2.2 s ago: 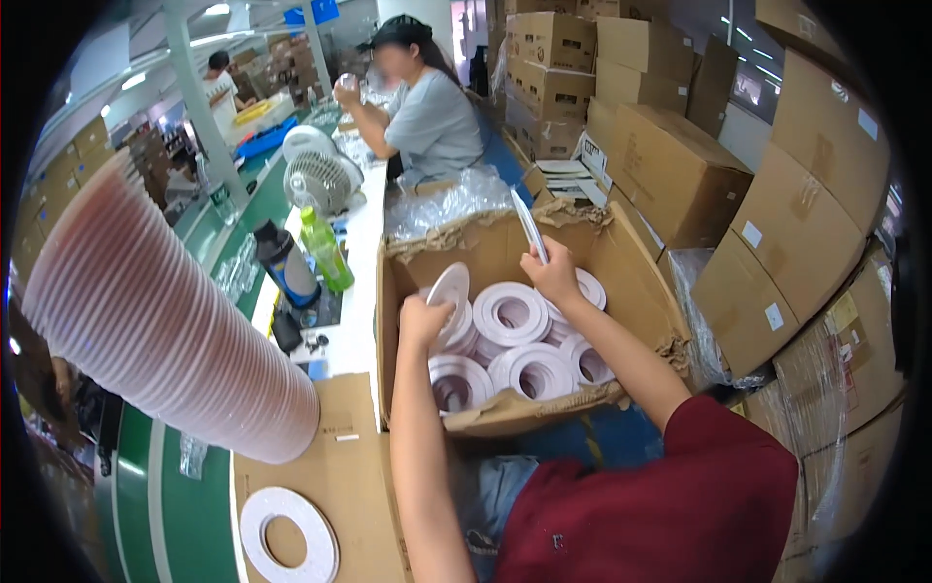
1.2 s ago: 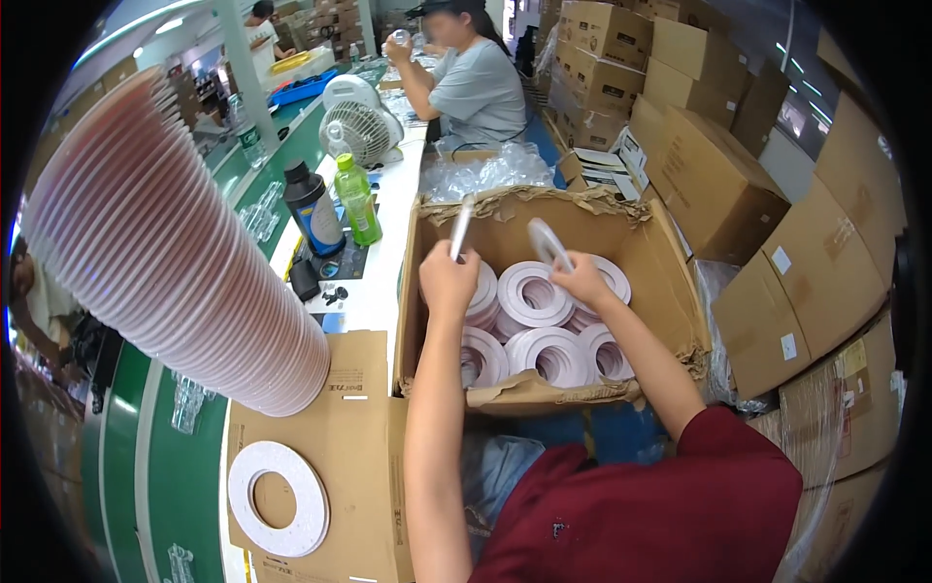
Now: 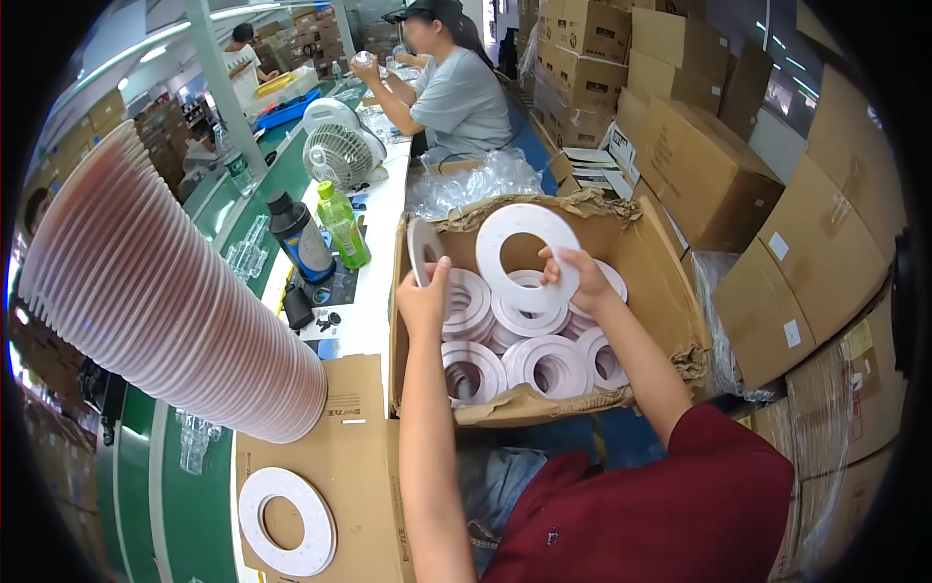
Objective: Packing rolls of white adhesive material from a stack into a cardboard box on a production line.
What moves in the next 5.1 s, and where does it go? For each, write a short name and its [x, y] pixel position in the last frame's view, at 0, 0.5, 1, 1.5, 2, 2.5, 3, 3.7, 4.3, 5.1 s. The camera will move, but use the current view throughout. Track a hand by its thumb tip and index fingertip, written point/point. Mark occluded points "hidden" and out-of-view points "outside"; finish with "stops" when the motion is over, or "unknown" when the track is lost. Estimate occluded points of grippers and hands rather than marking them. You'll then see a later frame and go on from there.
flat white ring: [425, 257] [485, 277] hidden hidden hidden hidden hidden hidden hidden hidden
flat white ring: [527, 258] [503, 281] [387, 235] [292, 501] [304, 507] [305, 507] [287, 520] stops
flat white ring: [599, 287] [599, 287] [599, 287] [599, 287] [599, 287] [599, 287] [599, 287] [599, 287] [592, 282] [509, 275]
left hand: [443, 261]/[440, 271] [483, 271]/[489, 273] [467, 261]/[497, 260] [495, 292]/[500, 308] [500, 284]/[499, 308] [510, 285]/[502, 309] [482, 315]/[473, 318] [470, 334]/[463, 325] [473, 333]/[469, 329] [520, 308]/[506, 291]
right hand: [558, 252]/[542, 255] [519, 274]/[540, 250] [435, 208]/[429, 176] [268, 486]/[235, 477] [284, 504]/[254, 491] [285, 499]/[263, 485] [424, 287]/[422, 283] [569, 354]/[567, 327] [592, 316]/[592, 296] [544, 262]/[526, 273]

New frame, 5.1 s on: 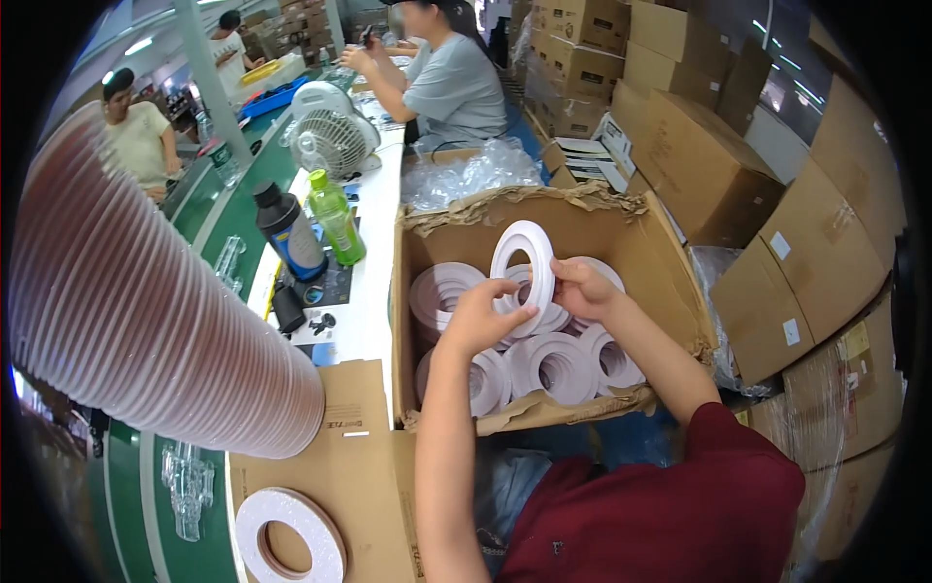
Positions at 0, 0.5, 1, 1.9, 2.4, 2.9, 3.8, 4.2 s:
flat white ring: [517, 278] [483, 285] [466, 282] [473, 292] [456, 271] [453, 263] [470, 299] [470, 283]
flat white ring: [529, 275] [519, 270] [532, 261] [564, 234] [555, 240] [544, 249] [511, 261] [559, 216]
left hand: [530, 308]/[514, 288] [484, 282]/[487, 292] [428, 266]/[454, 271] [478, 276]/[479, 285] [463, 277]/[461, 283] [463, 273]/[457, 270] [477, 278]/[472, 300] [478, 286]/[471, 304]
right hand: [555, 259]/[534, 270] [545, 255]/[526, 262] [554, 258]/[532, 257] [560, 255]/[555, 240] [558, 256]/[551, 245] [543, 263]/[546, 261] [536, 272]/[542, 269] [545, 271]/[545, 267]

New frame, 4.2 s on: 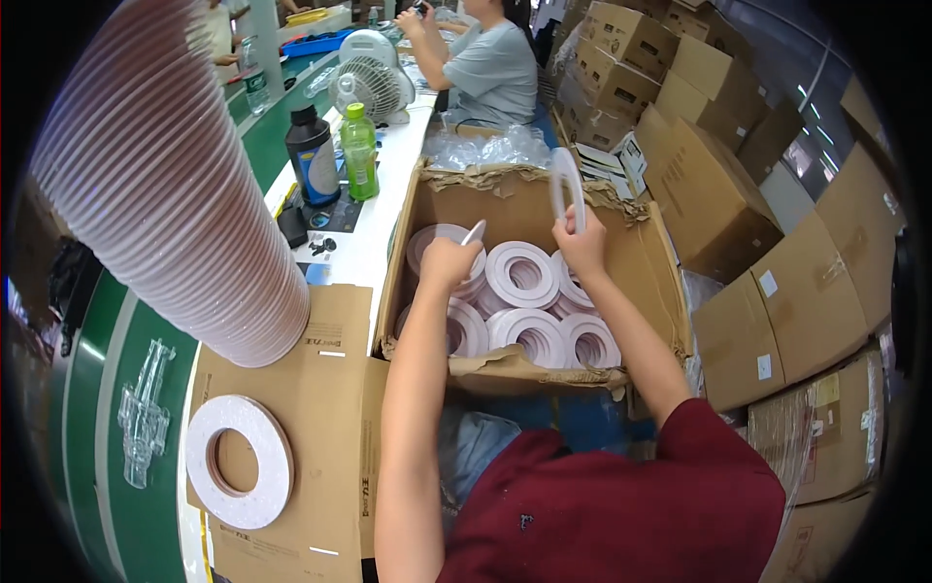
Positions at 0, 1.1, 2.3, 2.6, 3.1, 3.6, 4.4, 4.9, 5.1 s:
flat white ring: [470, 240] [461, 270] [502, 228] [492, 246] [482, 240] [471, 265] [509, 219] [443, 208] [499, 229]
flat white ring: [566, 194] [518, 251] [535, 271] [529, 271] [583, 216] [534, 235] [534, 272] [528, 242] [522, 250]
left hand: [477, 244]/[467, 261] [471, 245]/[463, 263] [509, 263]/[500, 250] [499, 270]/[489, 258] [481, 252]/[474, 257] [479, 256]/[472, 262] [495, 267]/[492, 255] [467, 217]/[459, 224] [475, 212]/[501, 233]
right hand: [543, 243]/[544, 240] [542, 263]/[543, 255] [529, 281]/[528, 270] [528, 282]/[527, 269] [572, 235]/[575, 235] [549, 261]/[552, 258] [527, 279]/[529, 274] [551, 245]/[549, 238] [544, 248]/[555, 222]

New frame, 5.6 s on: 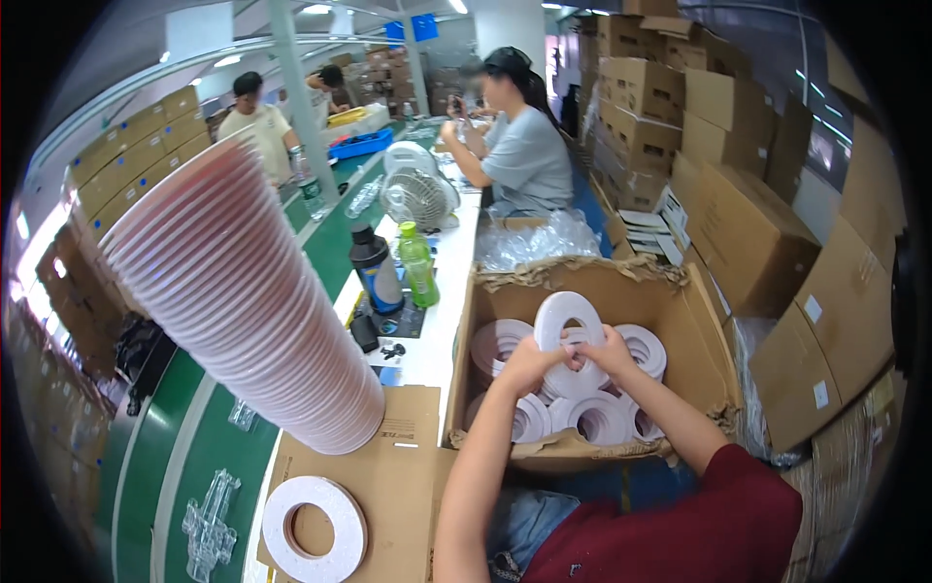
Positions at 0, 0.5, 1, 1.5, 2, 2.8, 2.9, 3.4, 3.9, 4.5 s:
flat white ring: [569, 341] [336, 392] [313, 538] [313, 527] [324, 547] [347, 528] stops
flat white ring: [636, 350] [636, 350] [636, 350] [636, 350] [636, 350] [636, 350] [636, 350] [632, 350] [640, 344] [564, 337]
left hand: [574, 346]/[571, 333] [516, 308]/[534, 299] [536, 311]/[545, 322] [551, 328]/[548, 332] [546, 340]/[539, 343] [519, 363]/[516, 350] [517, 367]/[517, 356] [519, 374]/[515, 364] [521, 373]/[516, 366] [569, 371]/[560, 360]
right hand: [585, 345]/[588, 327] [395, 304]/[362, 256] [303, 497]/[286, 480] [315, 492]/[298, 484] [326, 509]/[307, 500] [551, 335]/[538, 308] [598, 358]/[586, 328] [639, 387]/[636, 367] [650, 373]/[652, 362] [584, 328]/[563, 340]

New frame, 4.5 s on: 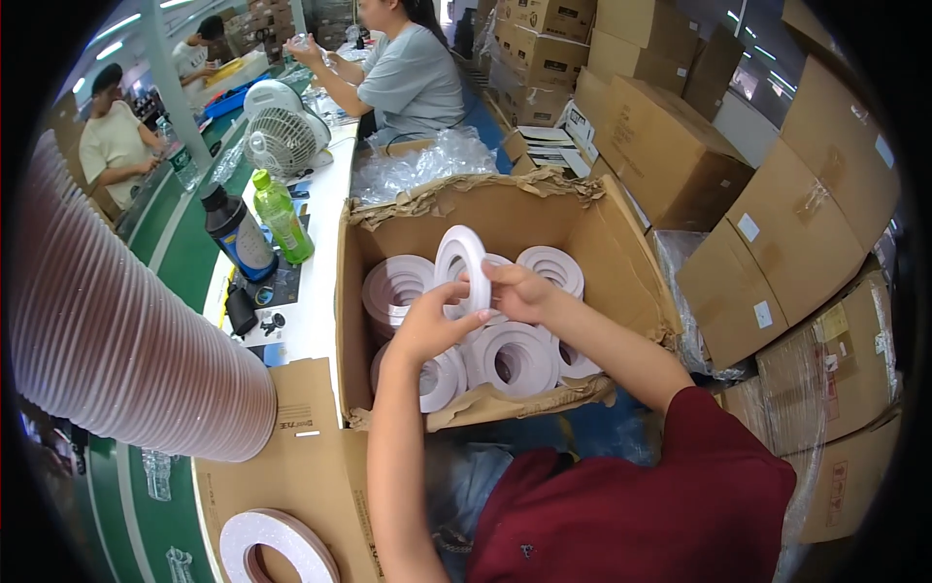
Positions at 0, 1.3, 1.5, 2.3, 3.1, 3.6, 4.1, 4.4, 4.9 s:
flat white ring: [456, 277] [407, 291] [406, 290] [415, 280] [417, 259] [403, 274] [424, 296] [426, 285] [425, 287]
flat white ring: [467, 274] [490, 229] [488, 271] [494, 224] [499, 230] [507, 247] [473, 267] [482, 222] [538, 212]
left hand: [480, 312]/[467, 299] [383, 265]/[406, 283] [382, 265]/[405, 282] [388, 259]/[410, 273] [411, 273]/[411, 261] [411, 280]/[406, 285] [438, 299]/[427, 307] [436, 302]/[424, 305] [432, 299]/[422, 301]
right hand: [490, 259]/[468, 275] [495, 264]/[471, 240] [469, 266]/[462, 263] [521, 229]/[503, 214] [494, 242]/[493, 224] [488, 246]/[486, 248] [497, 282]/[501, 269] [503, 267]/[506, 259] [520, 256]/[525, 252]

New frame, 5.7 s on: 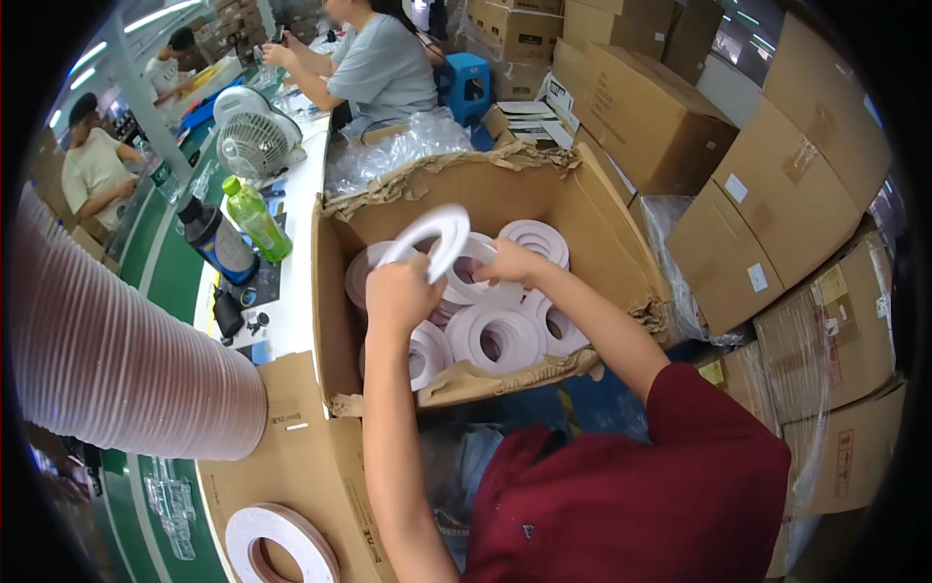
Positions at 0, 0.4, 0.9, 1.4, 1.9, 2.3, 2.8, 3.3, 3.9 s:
flat white ring: [427, 248] [430, 258] [419, 237] [379, 224] hidden hidden hidden hidden hidden
flat white ring: [478, 270] [478, 273] [473, 279] [473, 256] [440, 259] [379, 195] [292, 534] [277, 549] [277, 549]
left hand: [432, 282]/[422, 270] [433, 278]/[419, 272] [415, 279]/[402, 275] [399, 252]/[392, 261] [364, 244]/[419, 249] [345, 246]/[376, 225] [391, 245]/[422, 270] [417, 304]/[413, 292] [433, 335]/[426, 331]
right hand: [477, 281]/[477, 268] [472, 278]/[470, 267] [471, 283]/[469, 272] [479, 257]/[475, 252] [461, 245]/[469, 222] [393, 200]/[386, 155] [267, 527]/[212, 501] [338, 322]/[318, 306] [514, 330]/[525, 307]

